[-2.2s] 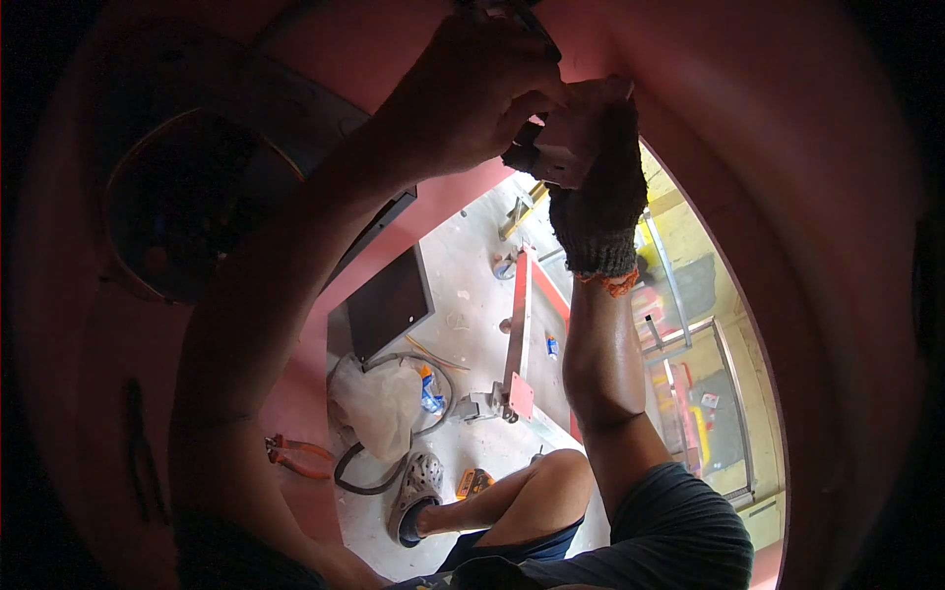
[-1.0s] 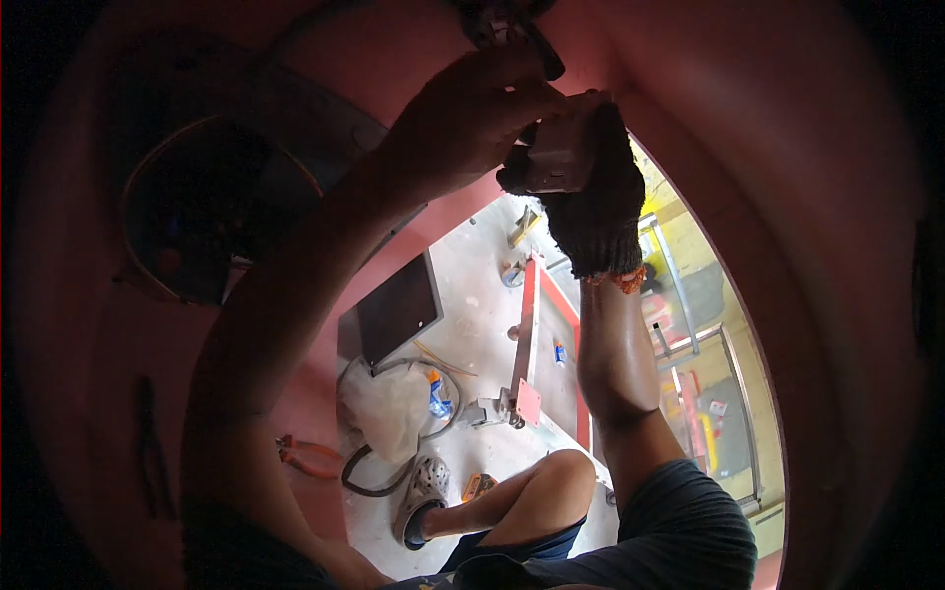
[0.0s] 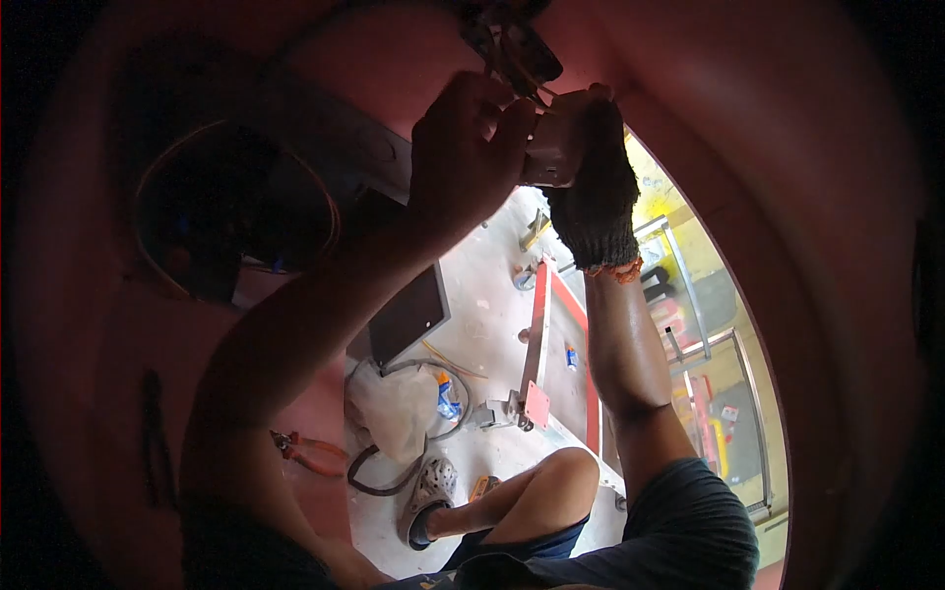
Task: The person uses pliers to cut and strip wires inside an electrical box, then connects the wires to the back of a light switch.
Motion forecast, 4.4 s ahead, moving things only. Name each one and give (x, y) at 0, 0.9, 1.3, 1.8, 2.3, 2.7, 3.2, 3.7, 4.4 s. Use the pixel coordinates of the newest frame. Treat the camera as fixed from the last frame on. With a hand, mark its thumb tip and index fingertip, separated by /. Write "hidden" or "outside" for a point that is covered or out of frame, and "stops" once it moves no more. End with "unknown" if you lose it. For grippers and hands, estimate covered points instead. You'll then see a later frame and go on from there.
white light switch: (558, 142) (564, 129) (572, 133) (577, 136) (581, 125) (579, 127) (577, 128) (572, 127) (551, 138)
bunch of yellow and black wires: (524, 83) (523, 83) (509, 78) (517, 74) (546, 72) (549, 74) (549, 76) (544, 72) (532, 85)
left hand: (536, 115)/(521, 101) (544, 133)/(553, 128) (461, 94)/(478, 80) (472, 89)/(500, 81) (515, 99)/(544, 91) (530, 102)/(539, 93) (531, 108)/(541, 95) (534, 112)/(545, 92) (535, 106)/(540, 86)
right hand: (533, 155)/(569, 101) (579, 105)/(604, 81) (612, 96)/(571, 98) (613, 97)/(556, 95) (617, 80)/(556, 76) (615, 83)/(559, 78) (613, 88)/(570, 74) (619, 91)/(560, 91) (527, 152)/(566, 94)

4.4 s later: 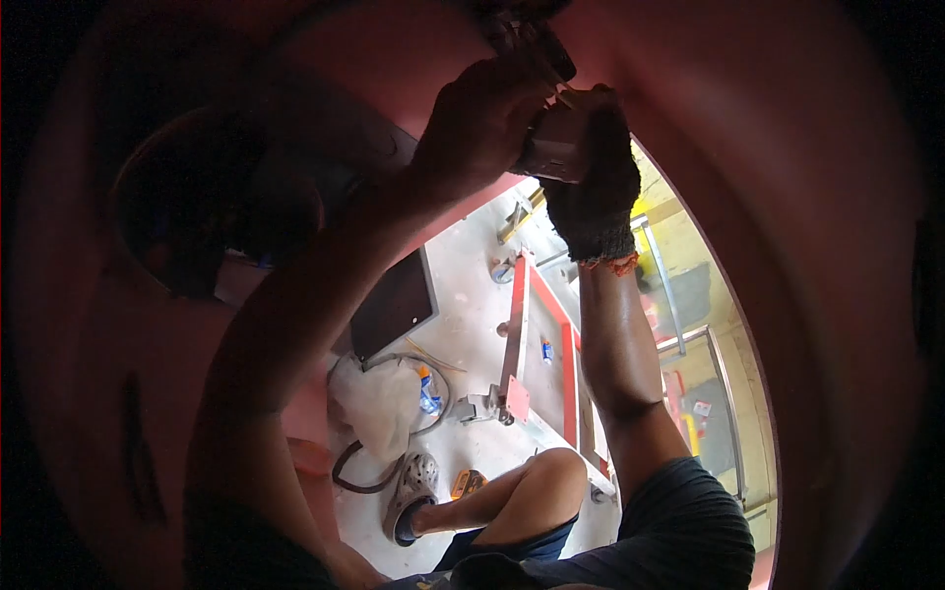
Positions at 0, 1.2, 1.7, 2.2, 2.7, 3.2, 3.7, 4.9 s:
bunch of yellow and black wires: (552, 86) hidden (531, 76) (554, 78) (556, 78) (553, 79) stops
left hand: (552, 106)/(561, 87) (555, 106)/(543, 90) (511, 102)/(499, 94) (557, 90)/(547, 85) (550, 90)/(542, 82) (548, 96)/(542, 85) (552, 101)/(539, 84) (553, 84)/(556, 105)
right hand: (534, 151)/(581, 96) (578, 108)/(599, 81) (580, 124)/(573, 94) (527, 136)/(562, 97) (543, 142)/(567, 101) (523, 144)/(570, 99) (537, 138)/(571, 97) (553, 145)/(589, 94)

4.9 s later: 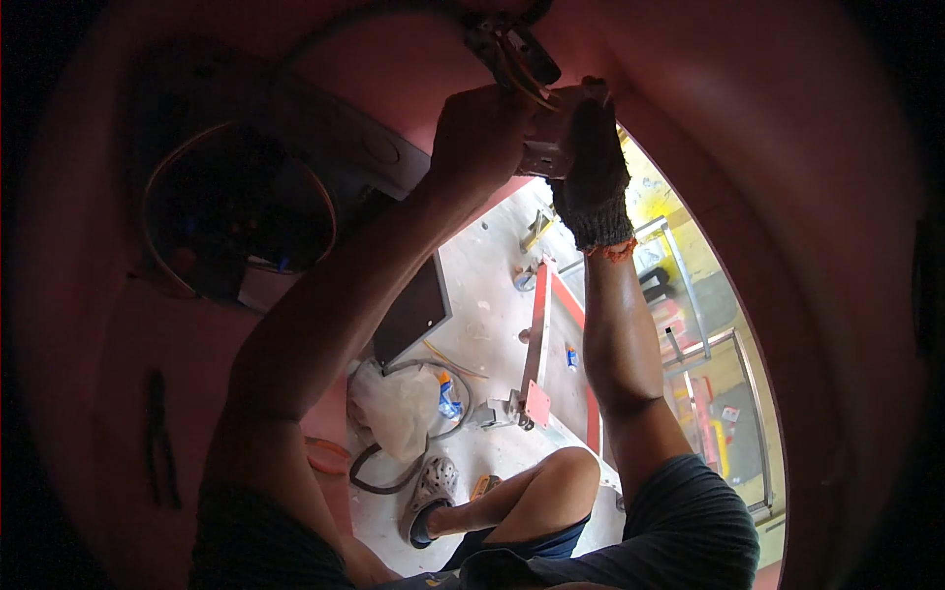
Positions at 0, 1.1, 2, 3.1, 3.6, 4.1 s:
white light switch: (551, 136) (546, 137) (549, 124) (570, 118) (587, 84) (580, 72)
left hand: (531, 88)/(539, 108) (526, 103)/(527, 108) (549, 103)/(530, 93) (502, 108)/(495, 97) (507, 92)/(526, 70) (509, 78)/(525, 70)
right hand: (544, 147)/(572, 94) (561, 121)/(572, 86) (532, 122)/(553, 97) (576, 109)/(595, 81) (554, 92)/(618, 45) (553, 75)/(598, 32)

